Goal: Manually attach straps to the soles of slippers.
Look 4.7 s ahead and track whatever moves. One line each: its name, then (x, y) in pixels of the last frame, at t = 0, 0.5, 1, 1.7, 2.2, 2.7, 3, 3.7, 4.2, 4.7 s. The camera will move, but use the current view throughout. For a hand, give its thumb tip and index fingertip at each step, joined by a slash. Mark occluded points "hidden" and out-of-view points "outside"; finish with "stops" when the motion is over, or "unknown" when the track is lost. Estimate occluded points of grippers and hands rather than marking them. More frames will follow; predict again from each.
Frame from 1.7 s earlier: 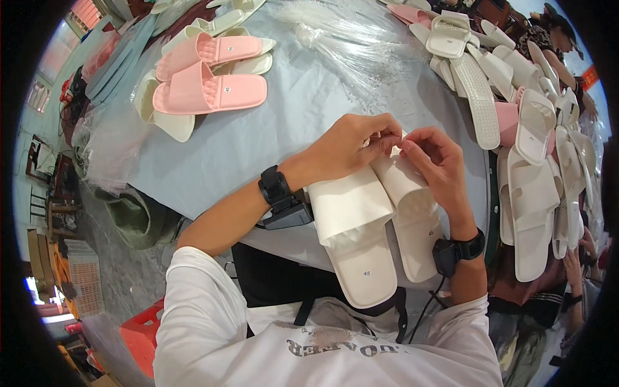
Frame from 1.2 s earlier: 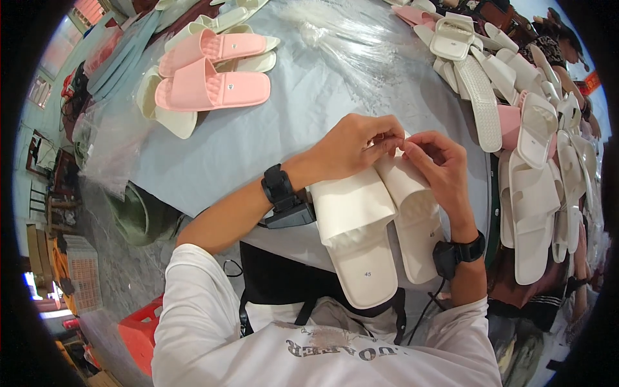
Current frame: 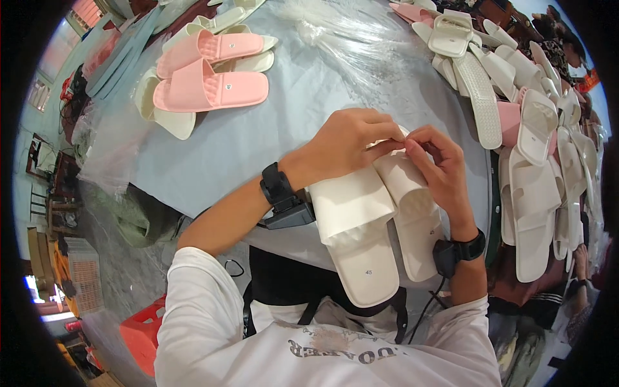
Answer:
left hand: (395, 148)/(402, 140) (397, 153)/(398, 144) (401, 153)/(404, 144) (398, 136)/(396, 131) (396, 145)/(407, 135) (395, 154)/(409, 133) (379, 210)/(425, 140) (357, 194)/(398, 152) (361, 235)/(423, 162) (360, 208)/(399, 139)
right hand: (410, 143)/(409, 145) (412, 146)/(413, 149) (414, 145)/(411, 149) (426, 137)/(420, 139) (426, 135)/(421, 135) (407, 146)/(404, 143) (434, 128)/(427, 134) (464, 129)/(462, 141) stops

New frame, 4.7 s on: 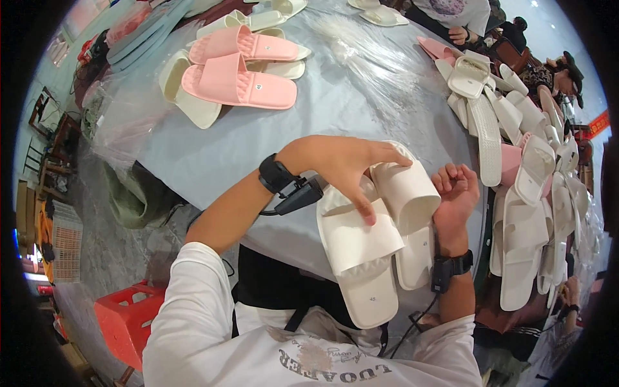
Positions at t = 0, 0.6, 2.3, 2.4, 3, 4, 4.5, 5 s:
pair of white slippers: (375, 232) (373, 227) (258, 49) (258, 53) (265, 90) stops
white slipper with size sticker: (486, 136) (486, 136) (486, 136) (486, 136) (486, 136) (486, 136) (486, 136) (480, 126)
left hand: (366, 224)/(409, 166) (366, 209)/(404, 160) (217, 35)/(202, 27) (223, 40)/(205, 26) unknown
right hand: (465, 164)/(462, 178) (465, 163)/(461, 177) (413, 162)/(412, 159) (413, 162)/(411, 159) (412, 158)/(410, 155) (416, 162)/(413, 160) (409, 159)/(409, 156) (410, 161)/(411, 153)

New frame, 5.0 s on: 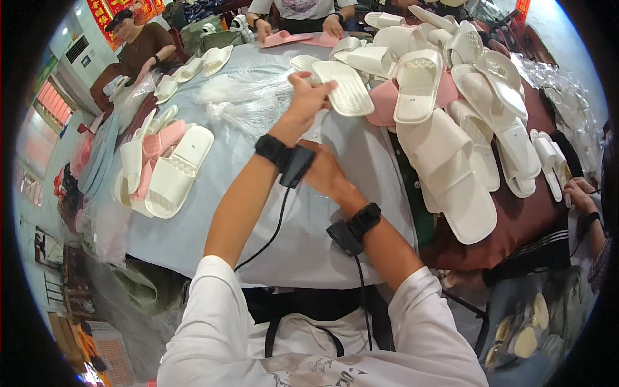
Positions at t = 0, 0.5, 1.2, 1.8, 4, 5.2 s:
white slipper with size sticker: (343, 89) (294, 106) (329, 139) (297, 140) (346, 118) (327, 131)
white slipper: hidden (349, 105) (349, 105) (349, 105) (305, 162) (297, 160)
left hand: (340, 82)/(314, 75) (270, 108)/(272, 104) (298, 144)/(293, 113) (298, 145)/(298, 114) (301, 139)/(289, 127) (285, 126)/(281, 109)
right hand: (295, 161)/(294, 153) (323, 125)/(333, 116) (344, 125)/(345, 119) (309, 146)/(313, 116) (354, 121)/(358, 118) (340, 126)/(334, 121)

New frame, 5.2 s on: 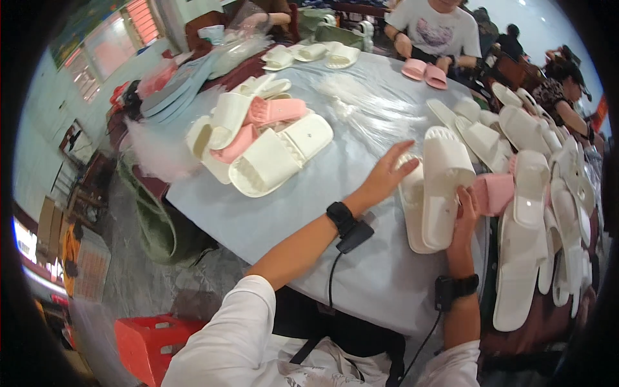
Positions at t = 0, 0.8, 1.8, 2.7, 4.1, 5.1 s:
white slipper with size sticker: (445, 186) (452, 187) (401, 184) (386, 201) (381, 192) (383, 199)
white slipper: (413, 203) (413, 203) (413, 203) (413, 203) (437, 198) (429, 200)
left hand: (416, 165)/(413, 144) (398, 171)/(408, 140) (394, 139)/(405, 134) (400, 162)/(413, 157) (395, 152)/(389, 151) (397, 159)/(388, 154)
right hand: (460, 188)/(454, 180) (471, 187)/(468, 172) (426, 199)/(429, 171) (423, 201)/(428, 186) (453, 189)/(468, 171) (438, 193)/(441, 178)

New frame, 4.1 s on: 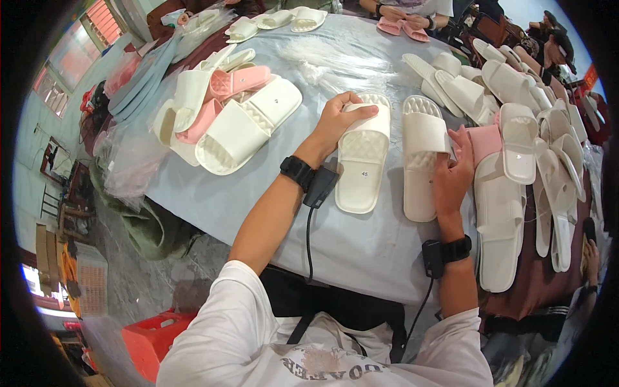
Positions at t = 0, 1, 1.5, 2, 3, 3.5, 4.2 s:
white slipper with size sticker: (363, 153) (366, 161) (370, 163) (376, 156) (391, 140) (391, 125) (384, 118)
white slipper: (425, 157) (406, 159) (406, 150) (402, 154) (409, 145) (394, 169) (385, 173)
left hand: (374, 110)/(367, 109) (377, 118)/(367, 112) (378, 117)/(373, 115) (379, 124)/(374, 104) (379, 104)/(364, 94) (377, 96)/(350, 89) (372, 94)/(339, 80)
right hand: (441, 147)/(455, 127) (425, 151)/(427, 134) (398, 170)/(401, 166) (406, 157)/(411, 157) (397, 179)/(396, 159) (399, 173)/(396, 160) (395, 162)/(397, 149)

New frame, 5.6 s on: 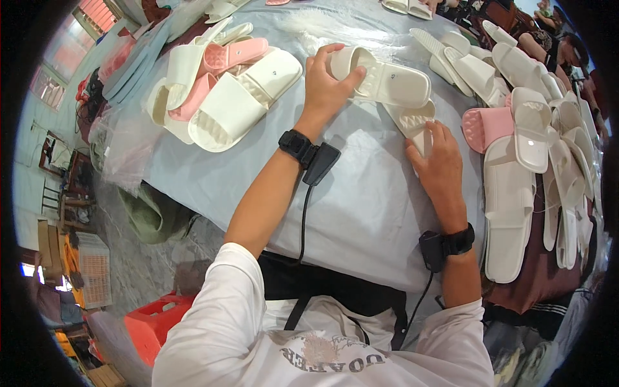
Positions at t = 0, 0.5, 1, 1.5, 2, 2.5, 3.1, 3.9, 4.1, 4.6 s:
white slipper with size sticker: (383, 79) (398, 96) (420, 111) (410, 92) (409, 92) (363, 119) (379, 133) (348, 137) (345, 141) (345, 141)
white slipper: (412, 120) (430, 137) (423, 149) (423, 131) (420, 133) (413, 117) (414, 114) (394, 128) stops
left hand: (364, 72)/(341, 49) (385, 86)/(360, 61) (404, 97)/(391, 73) (394, 86)/(373, 60) (375, 90)/(371, 57) (362, 89)/(375, 63) (387, 112)/(384, 81) (384, 105)/(373, 82) (389, 116)/(378, 82) (377, 114)/(383, 80)
right hand: (411, 144)/(430, 124) (420, 133)/(440, 124) (403, 149)/(407, 135) (431, 127)/(433, 128) (432, 129)/(434, 121) (415, 142)/(435, 118) (427, 133)/(432, 120) (405, 153)/(404, 145) (404, 158)/(402, 152) (417, 142)/(414, 137)

